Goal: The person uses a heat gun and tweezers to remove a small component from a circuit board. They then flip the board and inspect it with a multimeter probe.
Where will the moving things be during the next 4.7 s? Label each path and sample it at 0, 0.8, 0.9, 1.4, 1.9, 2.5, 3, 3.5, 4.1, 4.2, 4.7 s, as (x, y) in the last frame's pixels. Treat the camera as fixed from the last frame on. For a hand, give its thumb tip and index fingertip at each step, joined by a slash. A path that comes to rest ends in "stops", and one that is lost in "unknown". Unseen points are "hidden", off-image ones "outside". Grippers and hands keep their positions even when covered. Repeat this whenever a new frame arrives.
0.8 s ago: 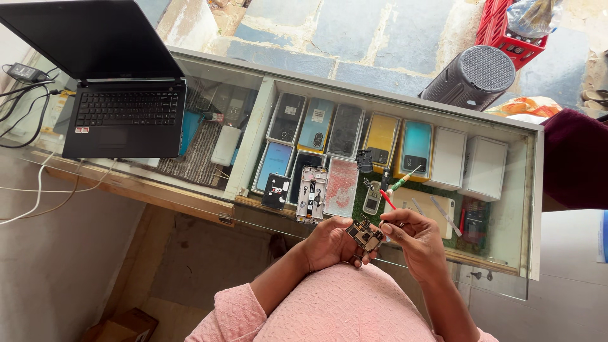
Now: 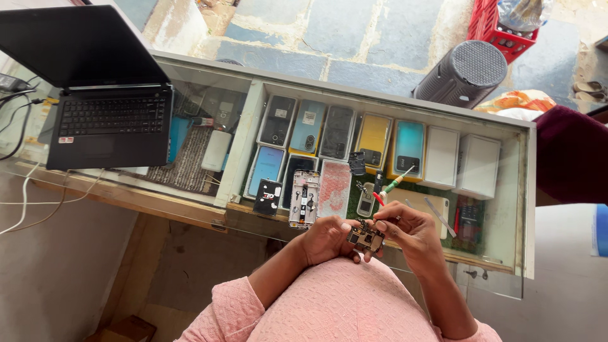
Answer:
small phone circuit board: (366, 237) (367, 247) (366, 247) (363, 251) (363, 251) (360, 252) (365, 251) (355, 230) stops
left hand: (347, 225)/(380, 231) (348, 235)/(383, 243) (348, 235)/(382, 244) (345, 237)/(375, 247) (346, 238)/(376, 247) (344, 242)/(374, 246) (347, 244)/(376, 241) (366, 246)/(350, 214) (352, 236)/(345, 219) (345, 235)/(342, 227) (312, 222)/(310, 218)
right hand: (381, 224)/(376, 219) (383, 235)/(378, 230) (381, 236)/(376, 231) (374, 242)/(371, 236) (376, 241)/(372, 238) (368, 244)/(370, 228) (387, 237)/(389, 217) (371, 236)/(371, 228) (367, 230)/(368, 230) (369, 230)/(370, 229) (373, 225)/(375, 224)

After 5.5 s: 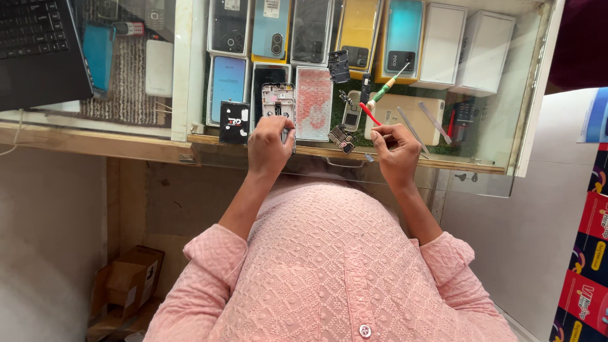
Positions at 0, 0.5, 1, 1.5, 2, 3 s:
left hand: (295, 130)/(291, 128) (345, 148)/(344, 139) (344, 143)/(344, 138) (333, 147)/(345, 115) (339, 144)/(336, 129) (346, 143)/(347, 131)
right hand: (374, 132)/(375, 131) (350, 152)/(350, 141) (358, 148)/(360, 141) (363, 140)/(367, 135) (360, 139)/(362, 134) (355, 139)/(359, 133)

